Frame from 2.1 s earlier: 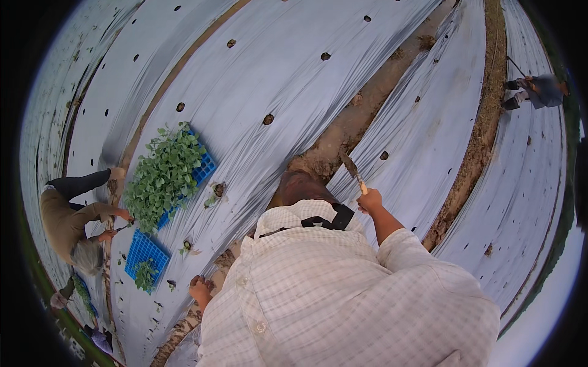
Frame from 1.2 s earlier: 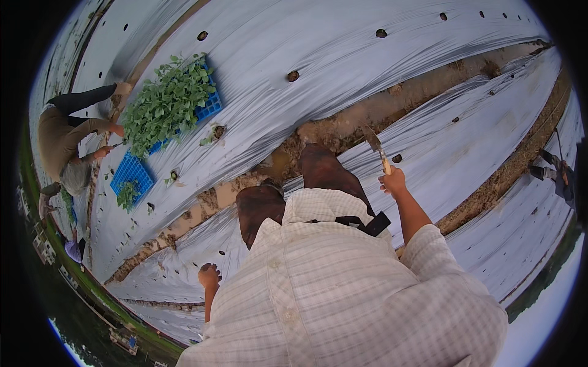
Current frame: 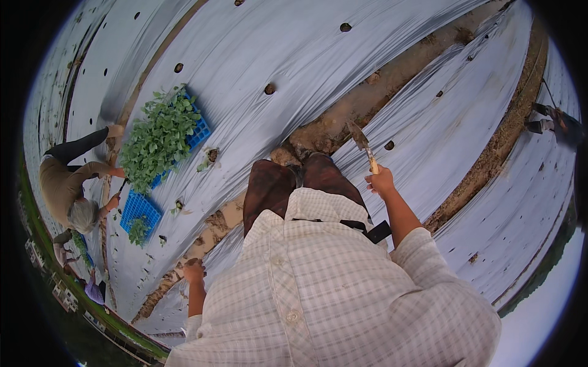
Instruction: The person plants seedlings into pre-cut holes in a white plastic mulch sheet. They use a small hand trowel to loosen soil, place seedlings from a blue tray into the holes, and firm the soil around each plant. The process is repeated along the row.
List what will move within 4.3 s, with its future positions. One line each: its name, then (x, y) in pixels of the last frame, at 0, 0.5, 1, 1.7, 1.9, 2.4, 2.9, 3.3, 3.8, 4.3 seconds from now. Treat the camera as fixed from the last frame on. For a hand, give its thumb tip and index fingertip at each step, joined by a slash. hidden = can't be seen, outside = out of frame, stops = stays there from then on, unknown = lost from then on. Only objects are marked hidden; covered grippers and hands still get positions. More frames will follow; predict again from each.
hand trowel with wooden handle: (365, 147) (367, 141) (366, 149) (367, 145) (380, 164) (374, 185) (402, 186) (425, 129) (450, 50) (439, 66)
left hand: (198, 261)/(198, 258) (213, 254)/(213, 251) (211, 259)/(212, 256) (222, 263)/(222, 260) (207, 260)/(207, 257) (170, 199)/(168, 196) (195, 209)/(193, 205) (213, 217)/(211, 216) (283, 224)/(281, 221) (276, 203)/(273, 201)
right hand: (367, 178)/(369, 171) (374, 174)/(377, 166) (379, 181)/(379, 175) (388, 177)/(387, 171) (391, 198)/(393, 189) (382, 216)/(384, 211) (402, 219)/(407, 213) (431, 160)/(433, 154) (460, 78)/(460, 74) (451, 95)/(451, 91)

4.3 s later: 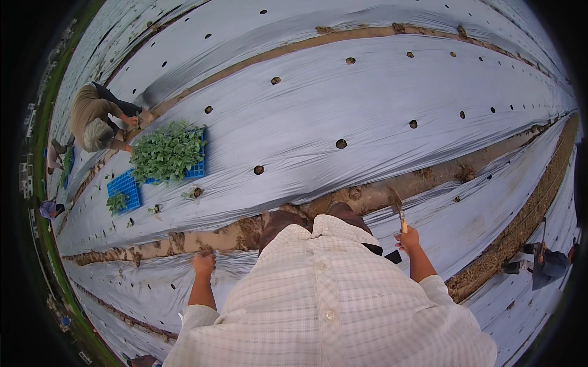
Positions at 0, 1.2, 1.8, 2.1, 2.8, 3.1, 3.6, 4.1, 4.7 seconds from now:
hand trowel with wooden handle: (399, 207) (364, 175) (383, 150) (346, 152) (343, 221) (346, 226) (349, 218) (343, 213) (359, 193)
blue tray full of seedlings: (170, 153) (170, 153) (170, 153) (170, 153) (173, 157) (162, 161) (174, 168) (183, 144) (317, 91)
left hand: (211, 255)/(210, 252) (229, 258)/(229, 256) (248, 252)/(247, 252) (261, 254)/(258, 256) (210, 168)/(199, 166) (197, 172)/(190, 167) (190, 179)/(187, 179) (200, 144)/(194, 145) (360, 83)/(353, 80)
right hand: (396, 237)/(399, 233) (369, 189)/(377, 186) (379, 177)/(384, 173) (367, 182)/(368, 176) (343, 241)/(345, 239) (341, 246)/(344, 244) (342, 237)/(344, 236) (340, 233)/(341, 232) (357, 215)/(356, 214)

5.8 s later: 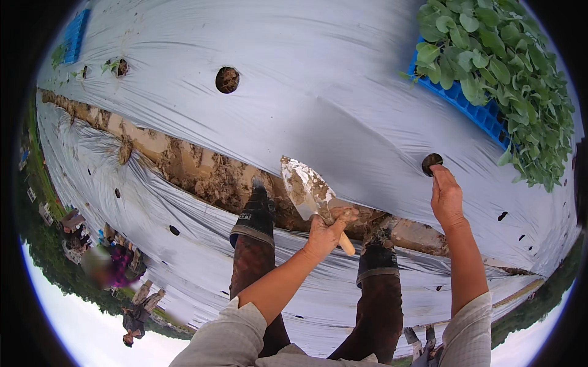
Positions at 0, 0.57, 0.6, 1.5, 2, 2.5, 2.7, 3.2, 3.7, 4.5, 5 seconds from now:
hand trowel with wooden handle: (317, 202) (321, 189) (320, 189) (329, 188) (327, 188) (313, 192) (303, 191) (296, 185) (301, 192) stops
left hand: (351, 212)/(355, 211) (346, 210)/(352, 208) (346, 210)/(351, 209) (349, 216)/(352, 208) (346, 212)/(349, 207) (339, 208)/(341, 213) (329, 206)/(330, 205) (321, 196)/(326, 202) stops
right hand: (438, 179)/(434, 168) (435, 172)/(436, 173) (435, 172)/(435, 173) (431, 173)/(443, 160) (419, 179)/(431, 165) (430, 164)/(443, 160) (436, 156)/(447, 156) (436, 192)/(444, 180) (499, 213)/(500, 209) (504, 208)/(506, 206) (502, 203)/(504, 206)

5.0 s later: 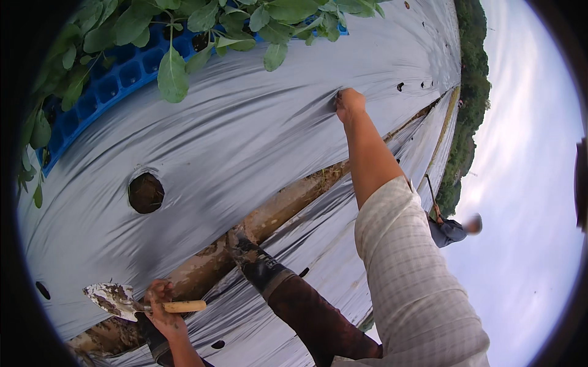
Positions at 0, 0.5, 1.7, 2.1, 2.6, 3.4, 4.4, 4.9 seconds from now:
hand trowel with wooden handle: (136, 304) (137, 303) (242, 225) (248, 223) (192, 244) hidden (58, 286) (56, 280)
broad-leaved seedling: hidden hidden (154, 66) (180, 65) (152, 339) (165, 366) (90, 342) (46, 273)
left hand: (149, 295)/(159, 288) (153, 292)/(163, 288) (154, 51)/(153, 45) (193, 60)/(182, 60) (161, 330)/(161, 326) (170, 364)/(161, 359) (87, 335)/(85, 331) (47, 264)/(50, 261)
right hand: (336, 89)/(341, 90) (338, 80)/(343, 80) (245, 280)/(232, 270) (252, 276)/(237, 262) (226, 289)/(220, 277) (53, 298)/(47, 282) (86, 310)/(70, 292) (78, 295)/(62, 280)

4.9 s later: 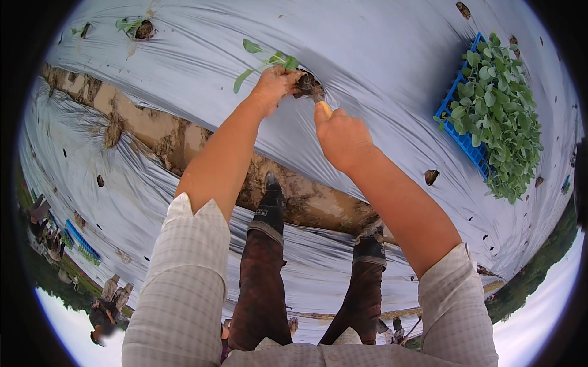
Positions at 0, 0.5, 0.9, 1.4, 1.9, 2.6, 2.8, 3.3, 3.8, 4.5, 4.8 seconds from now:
hand trowel with wooden handle: (318, 97) (321, 97) (324, 100) (327, 101) (328, 82) (390, 127) (374, 176) (376, 207) (372, 215) (377, 235) (380, 230)
broad-leaved seedling: (277, 66) (296, 58) (303, 64) (293, 78) (291, 80) (300, 81) (297, 80) (311, 85) (305, 85) (314, 89) (314, 89)
left hand: (302, 73)/(301, 74) (305, 69)/(302, 71) (304, 76)/(297, 74) (294, 83)/(292, 78) (290, 83)/(290, 78) (291, 92)/(296, 82) (287, 94)/(291, 79) (304, 97)/(292, 73) (296, 89)/(289, 77) (275, 103)/(269, 90) (399, 161)/(393, 156)
right hand: (333, 135)/(323, 106) (352, 135)/(337, 111) (354, 137)/(336, 110) (365, 142)/(342, 113) (371, 93)/(352, 78) (395, 188)/(402, 163) (378, 227)/(384, 205) (378, 251)/(383, 233) (370, 259)/(376, 241) (366, 277)/(363, 267) (368, 273)/(368, 264)

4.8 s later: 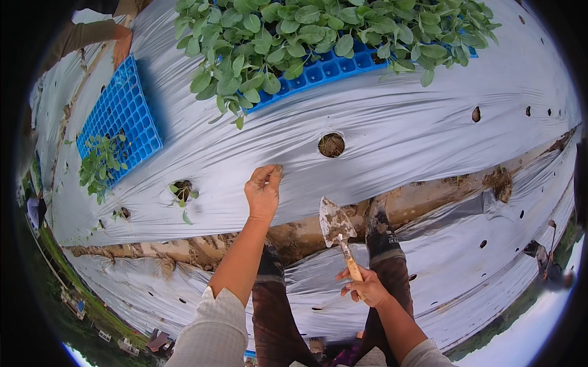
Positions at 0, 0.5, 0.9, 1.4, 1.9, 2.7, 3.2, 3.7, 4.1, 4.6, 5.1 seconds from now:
hand trowel with wooden handle: (340, 234) (367, 223) (374, 220) (373, 218) (374, 211) (366, 159) (338, 143) (353, 151) (352, 167) stops
small thin seedling: hidden hidden hidden (288, 46) (313, 103) (276, 220) (282, 160) (282, 153) (328, 130) (334, 132) (335, 132)
left hand: (279, 169)/(277, 168) (293, 50)/(284, 47) (295, 50)/(287, 42) (304, 47)/(292, 41) (325, 98)/(323, 96) (284, 223)/(283, 220) (291, 181)/(287, 181) (297, 164)/(292, 163) (321, 146)/(316, 141) (323, 142)/(316, 137) (313, 141)/(307, 138)
right hand: (347, 286)/(345, 275) (367, 277)/(364, 266) (373, 276)/(370, 264) (374, 274)/(371, 263) (372, 266)/(370, 253) (393, 192)/(388, 166) (364, 155)/(363, 151) (384, 193)/(372, 161) (372, 213)/(362, 180) (390, 212)/(379, 180) (389, 212)/(376, 182)

